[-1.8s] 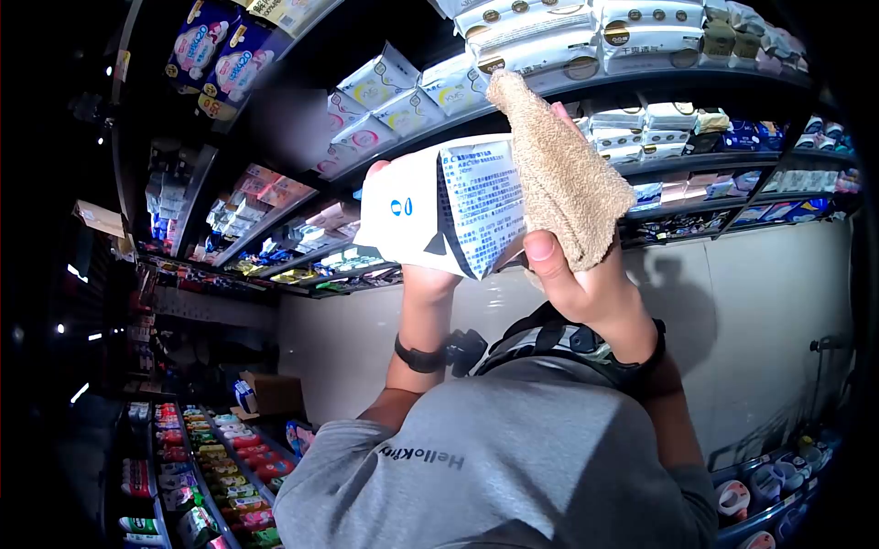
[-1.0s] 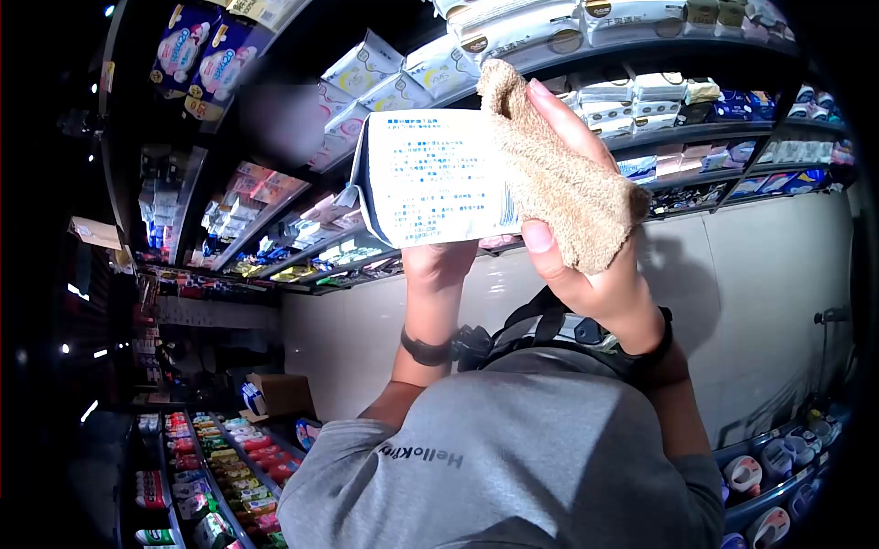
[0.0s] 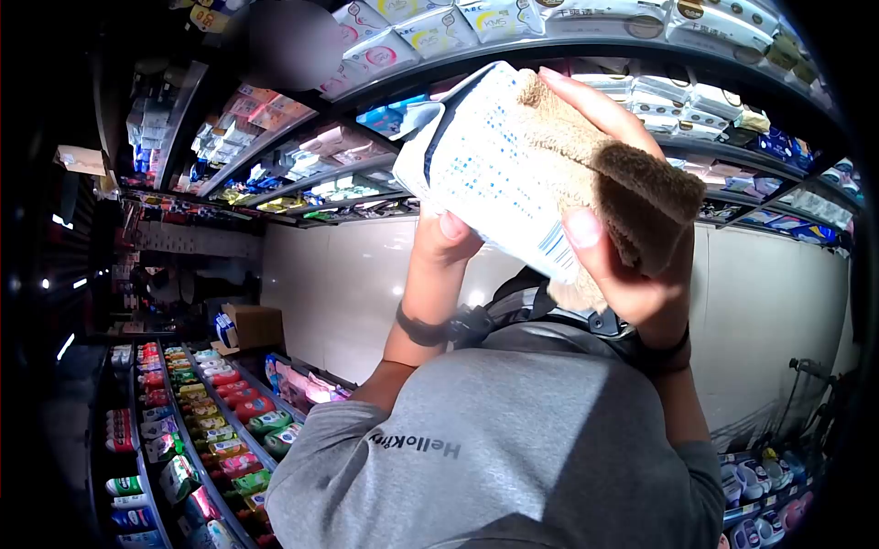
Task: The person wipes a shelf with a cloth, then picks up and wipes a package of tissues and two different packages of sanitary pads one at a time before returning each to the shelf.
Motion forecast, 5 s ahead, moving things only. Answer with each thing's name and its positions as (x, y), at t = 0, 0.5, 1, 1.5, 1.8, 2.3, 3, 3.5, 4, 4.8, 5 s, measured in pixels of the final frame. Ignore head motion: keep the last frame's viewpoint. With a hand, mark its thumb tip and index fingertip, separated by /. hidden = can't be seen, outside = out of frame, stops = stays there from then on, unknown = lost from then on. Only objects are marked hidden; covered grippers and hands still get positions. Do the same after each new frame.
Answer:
beige cloth: (604, 178) (614, 132) (618, 52) outside (467, 102) (487, 143) (573, 40) (606, 58) (578, 57) outside outside
white and yellow ABC pad pack: (488, 172) (508, 174) (529, 63) (473, 38) (435, 32) (491, 69) (478, 39) outside outside outside outside
white and yellow ABC pad pack: (401, 7) (401, 7) (401, 7) (401, 7) (401, 7) (401, 7) (401, 7) (401, 7) outside outside outside
left hand: (447, 198)/(476, 119) (415, 148)/(481, 98) (522, 91)/(514, 45) (463, 79)/(435, 2) (407, 67)/(402, 7) (439, 65)/(412, 15) (395, 42)/outside (423, 4)/outside outside outside outside
right hand: (577, 213)/(572, 90) (601, 160)/(579, 57) (604, 63)/(600, 42) outside (493, 38)/(501, 40) (542, 61)/(541, 52) (528, 48)/(559, 32) (605, 30)/(610, 26) (577, 33)/(581, 24) outside outside

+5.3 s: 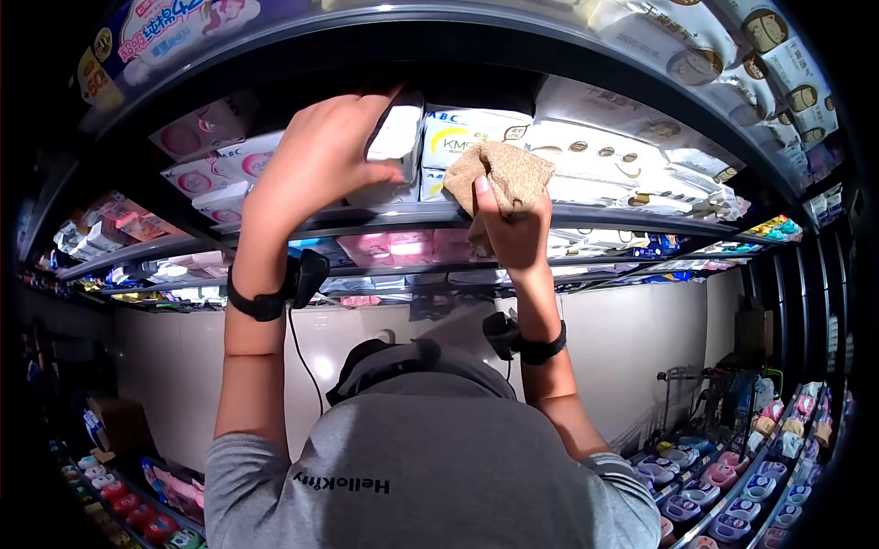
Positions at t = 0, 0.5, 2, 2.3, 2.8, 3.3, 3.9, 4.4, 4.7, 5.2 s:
beige cloth: (503, 181) (512, 191) (552, 220) (401, 242) (481, 250) (447, 244) (453, 259) (435, 270) (454, 223) (414, 249)
white and yellow ABC pad pack: (394, 135) (415, 206) (390, 233) (350, 255) (380, 243) (372, 236) (388, 244) (374, 218) (364, 227) (319, 223)
left hand: (386, 167)/(386, 106) (408, 249)/(429, 152) (403, 273)/(371, 191) (388, 281)/(342, 211) (411, 301)/(338, 197) (405, 259)/(369, 187) (396, 252)/(389, 203) (392, 239)/(337, 179) (400, 276)/(320, 189) (264, 268)/(285, 190)
right hand: (480, 183)/(482, 169) (488, 190)/(512, 153) (513, 234)/(520, 208) (374, 289)/(362, 212) (410, 293)/(429, 218) (415, 286)/(402, 227) (415, 293)/(417, 246) (407, 291)/(413, 247) (445, 236)/(416, 213) (367, 299)/(388, 207)

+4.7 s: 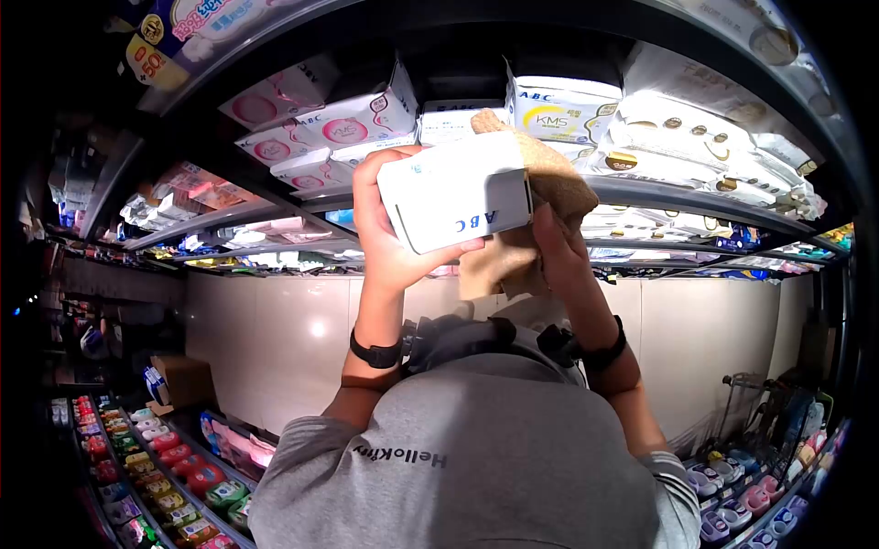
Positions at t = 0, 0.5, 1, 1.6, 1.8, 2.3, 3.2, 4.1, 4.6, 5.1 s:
beige cloth: (547, 192) (506, 216) (548, 251) (538, 233) (540, 246) (544, 234) (539, 226) (491, 260) (529, 165) (469, 198)
white and yellow ABC pad pack: (455, 191) (404, 187) (441, 199) (417, 187) (416, 186) (436, 177) (386, 216) (374, 227) (380, 221) (386, 237)
left hand: (490, 244)/(408, 151) (347, 230)/(369, 155) (374, 211)/(420, 141) (409, 210)/(369, 137) (401, 200)/(378, 141) (431, 198)/(404, 147) (364, 265)/(362, 160) (386, 256)/(323, 166) (405, 262)/(332, 166) (415, 267)/(357, 166)
right hand: (537, 205)/(507, 180) (455, 265)/(480, 172) (493, 249)/(497, 226) (509, 257)/(510, 173) (507, 264)/(508, 186) (506, 241)/(518, 163) (553, 210)/(555, 151) (468, 283)/(453, 200) (507, 164)/(514, 149) (422, 227)/(437, 141)

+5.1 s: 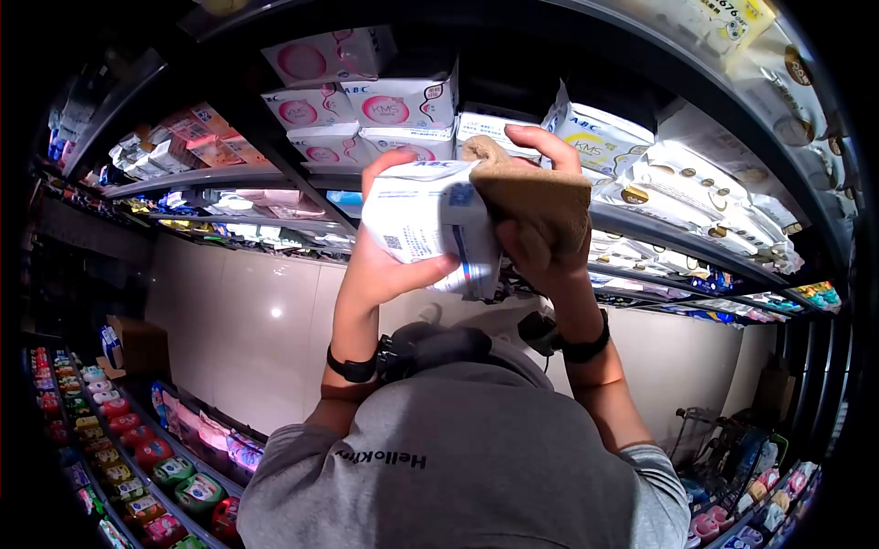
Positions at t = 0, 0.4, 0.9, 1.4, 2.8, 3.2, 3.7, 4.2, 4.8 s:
beige cloth: (533, 203) (532, 209) (536, 221) (521, 211) (610, 194) (606, 136) (616, 158) (636, 180) (396, 118)
white and yellow ABC pad pack: (431, 224) (431, 221) (445, 227) (406, 202) (501, 124) (513, 109) (526, 122) (526, 115) (526, 115)
left hand: (458, 259)/(411, 147) (436, 243)/(417, 141) (459, 256)/(438, 151) (419, 244)/(358, 132) (482, 176)/(451, 72) (489, 147)/(470, 71) (519, 133)/(534, 57) (491, 129)/(509, 83) (296, 66)/(275, 77)
right hand: (479, 220)/(514, 143) (494, 229)/(511, 144) (491, 238)/(508, 167) (501, 203)/(505, 181) (568, 187)/(574, 147) (582, 130)/(597, 125) (592, 147)/(600, 127) (607, 154)/(622, 120) (357, 90)/(372, 91)

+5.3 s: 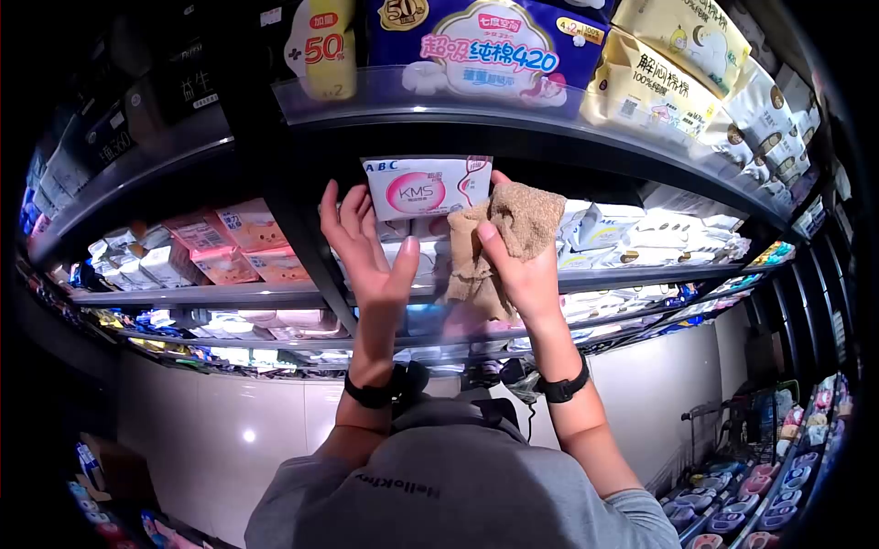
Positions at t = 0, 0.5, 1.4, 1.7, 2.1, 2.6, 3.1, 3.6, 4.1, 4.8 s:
beige cloth: (505, 236) (502, 271) (488, 298) (492, 290) (519, 275) (509, 276) (550, 315) (529, 407) (555, 413) (589, 369)
white and pink ABC pad pack: (427, 187) (446, 205) (414, 272) (424, 259) (452, 270) (457, 306) (485, 343) (520, 329) (547, 342) (512, 382)
left hand: (415, 239)/(337, 179) (424, 253)/(386, 223) (397, 300)/(358, 230) (427, 289)/(372, 232) (466, 309)/(419, 253) (482, 335)/(414, 262) (469, 376)/(455, 289) (475, 365)/(447, 262) (523, 421)/(517, 277) (512, 414)/(506, 311)
right hand: (479, 222)/(495, 174) (471, 260)/(489, 236) (440, 344)/(475, 272) (430, 341)/(430, 301) (482, 319)/(475, 259) (486, 313)/(467, 265) (557, 290)/(515, 282) (505, 373)/(517, 347) (580, 354)/(593, 310) (613, 428)/(587, 321)

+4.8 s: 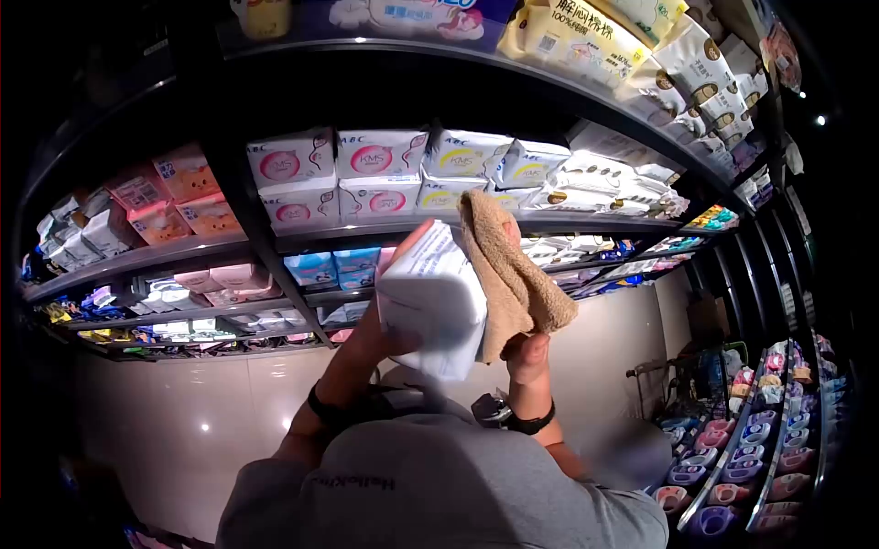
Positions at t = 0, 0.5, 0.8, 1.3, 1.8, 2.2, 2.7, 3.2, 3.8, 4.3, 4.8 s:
beige cloth: (511, 281) (454, 297) (504, 310) (420, 323) (366, 356) (356, 347) (493, 368) (523, 368) (553, 370) (414, 374) (367, 390)
white and pink ABC pad pack: (433, 299) (410, 377) (424, 330) (322, 298) (290, 281) (261, 271) (417, 289) (504, 293) (526, 303) (378, 282) (323, 271)
left hand: (435, 334)/(424, 232) (381, 396)/(372, 334) (374, 311)/(388, 292) (278, 287)/(300, 241) (270, 311)/(283, 236) (253, 298)/(237, 225) (405, 301)/(386, 241) (504, 297)/(468, 243) (518, 308)/(493, 247) (364, 289)/(358, 223) (298, 265)/(315, 221)
right hand: (543, 337)/(507, 240) (480, 334)/(454, 304) (486, 315)/(491, 284) (377, 323)/(407, 286) (331, 344)/(360, 318) (323, 352)/(336, 320) (493, 386)/(458, 345) (506, 374)/(505, 350) (547, 377)/(525, 347) (392, 378)/(385, 349) (358, 392)/(358, 352)

